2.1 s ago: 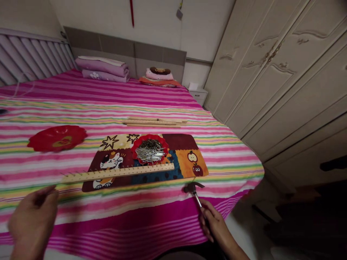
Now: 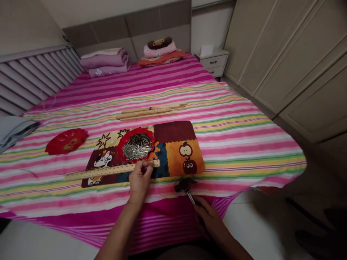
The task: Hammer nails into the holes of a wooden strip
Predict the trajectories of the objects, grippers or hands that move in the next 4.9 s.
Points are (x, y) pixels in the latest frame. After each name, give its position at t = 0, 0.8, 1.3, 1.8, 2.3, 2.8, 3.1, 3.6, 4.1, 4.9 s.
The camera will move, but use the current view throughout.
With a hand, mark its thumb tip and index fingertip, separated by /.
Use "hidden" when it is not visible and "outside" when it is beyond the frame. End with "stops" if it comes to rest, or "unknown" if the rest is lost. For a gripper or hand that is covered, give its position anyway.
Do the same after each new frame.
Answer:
claw hammer: (192, 200) (190, 202) (174, 179) (172, 182) (189, 200) stops
metal nail: (150, 163) (156, 161) (158, 162) (157, 162) hidden hidden hidden hidden hidden hidden
metal nail: hidden hidden hidden hidden hidden hidden (135, 149) (134, 163) (149, 165) (154, 162)
left hand: (152, 164)/(150, 166) (156, 162)/(156, 162) (158, 164)/(160, 164) (157, 166)/(160, 165) (134, 149)/(136, 150) (138, 151)/(139, 152) (133, 150)/(133, 152) (133, 163)/(134, 162) (146, 168)/(149, 168) (152, 163)/(153, 160)
right hand: (193, 203)/(189, 197) (190, 206)/(188, 199) (173, 185)/(174, 175) (171, 189)/(172, 178) (188, 204)/(188, 195) stops

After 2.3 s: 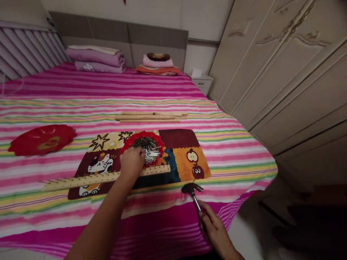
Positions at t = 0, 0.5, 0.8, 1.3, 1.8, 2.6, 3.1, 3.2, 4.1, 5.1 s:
claw hammer: (198, 206) (197, 204) (197, 204) (197, 203) (197, 204) (197, 203) (195, 200) (193, 193) (197, 206) (194, 205)
metal nail: hidden hidden (143, 153) (148, 167) (158, 170) (164, 167) (165, 167) (165, 168) hidden hidden
left hand: (143, 153)/(143, 154) (144, 155)/(144, 157) (141, 153)/(141, 156) (149, 167)/(147, 166) (156, 174)/(158, 174) (163, 168)/(163, 165) (165, 170)/(167, 171) (164, 170)/(166, 172) (154, 164)/(156, 162) (150, 154)/(149, 155)
right hand: (199, 209)/(194, 202) (198, 208)/(195, 200) (198, 207)/(194, 200) (198, 207)/(195, 200) (199, 207)/(195, 199) (199, 207)/(194, 200) (196, 205)/(192, 194) (195, 200)/(190, 189) (198, 211)/(193, 202) (196, 209)/(192, 202)

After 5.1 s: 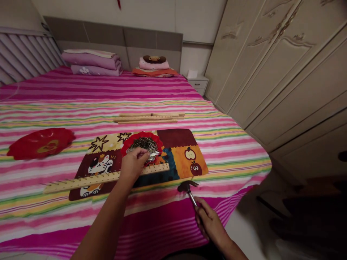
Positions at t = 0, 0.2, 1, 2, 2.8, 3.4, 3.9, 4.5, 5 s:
claw hammer: (194, 201) (194, 202) (193, 199) (189, 197) (192, 204) (192, 203) (193, 204) (193, 205) (180, 185)
metal nail: (149, 153) (155, 164) (160, 167) (158, 168) hidden hidden hidden hidden hidden
metal nail: hidden hidden hidden hidden hidden (140, 162) (152, 165) (155, 167) (155, 168)
left hand: (149, 154)/(148, 155) (156, 164)/(156, 165) (159, 170)/(161, 169) (156, 170)/(158, 168) (145, 157)/(144, 157) (140, 161)/(136, 166) (152, 167)/(151, 168) (155, 169)/(155, 168) (155, 170)/(157, 169)
right hand: (195, 205)/(192, 199) (195, 204)/(192, 199) (195, 203)/(191, 195) (192, 204)/(186, 194) (194, 207)/(190, 202) (193, 206)/(189, 201) (194, 206)/(190, 201) (194, 207)/(190, 202) (183, 191)/(177, 181)

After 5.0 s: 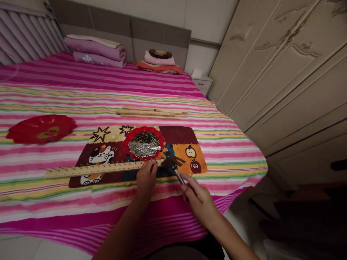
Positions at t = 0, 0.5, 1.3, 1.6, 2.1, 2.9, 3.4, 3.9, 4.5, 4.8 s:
claw hammer: (181, 180) (178, 180) (187, 201) (187, 201) (186, 201) (187, 201) (187, 201) (187, 201) (184, 190) (171, 172)
metal nail: hidden hidden hidden hidden (140, 151) (149, 163) (150, 163) (151, 162) stops
left hand: (156, 164)/(158, 164) (156, 165)/(158, 164) (140, 150)/(141, 151) (138, 151)/(140, 153) (143, 153)/(140, 150) (150, 166)/(148, 163) (149, 166)/(149, 163) (151, 164)/(152, 163) (152, 164)/(154, 166) (152, 165)/(154, 169)
right hand: (183, 186)/(177, 176) (180, 185)/(174, 175) (188, 204)/(184, 199) (188, 204)/(184, 199) (188, 203)/(184, 198) (188, 203)/(184, 198) (188, 203)/(185, 199) (188, 203)/(185, 199) (186, 196)/(180, 186) (173, 178)/(167, 168)

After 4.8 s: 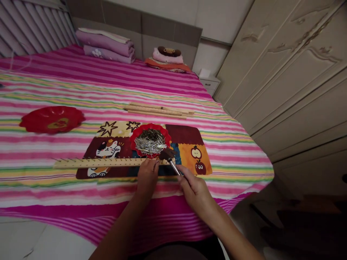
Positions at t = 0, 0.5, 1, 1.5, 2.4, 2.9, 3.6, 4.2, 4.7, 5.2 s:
claw hammer: (177, 171) (184, 188) (189, 202) (188, 202) (188, 203) (189, 203) (172, 170) (187, 199) stops
left hand: (157, 162)/(159, 166) (157, 163)/(159, 165) (152, 143)/(152, 143) (156, 142)/(155, 144) (151, 159)/(150, 158) (152, 161)/(152, 160) (152, 163)/(154, 164) (151, 163)/(152, 162) (153, 143)/(153, 145) (154, 141)/(152, 142)
right hand: (179, 177)/(173, 166) (187, 195)/(181, 185) (191, 204)/(186, 199) (190, 204)/(185, 199) (189, 204)/(184, 199) (189, 204)/(184, 199) (174, 176)/(168, 166) (189, 204)/(183, 196) stops

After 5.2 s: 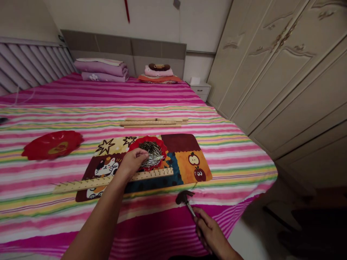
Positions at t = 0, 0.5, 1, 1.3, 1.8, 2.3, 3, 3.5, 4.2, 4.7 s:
claw hammer: (192, 212) (193, 213) (193, 213) (191, 213) (163, 181) (178, 203) (193, 211) stops
metal nail: (148, 154) (141, 175) (144, 174) (147, 175) (147, 175) (146, 174) hidden hidden hidden hidden
metal nail: hidden hidden hidden hidden hidden hidden hidden (139, 157) (139, 175) (141, 176)
left hand: (150, 154)/(148, 155) (143, 175)/(140, 175) (145, 175)/(144, 174) (146, 176)/(147, 175) (146, 177)/(149, 176) (146, 177)/(149, 176) (146, 161)/(145, 163) (140, 157)/(138, 160) (140, 176)/(140, 176) (141, 177)/(142, 176)
right hand: (194, 214)/(190, 209) (194, 215)/(190, 209) (194, 215)/(190, 209) (192, 215)/(188, 208) (166, 187)/(160, 177) (180, 209)/(174, 200) (195, 214)/(191, 210) stops

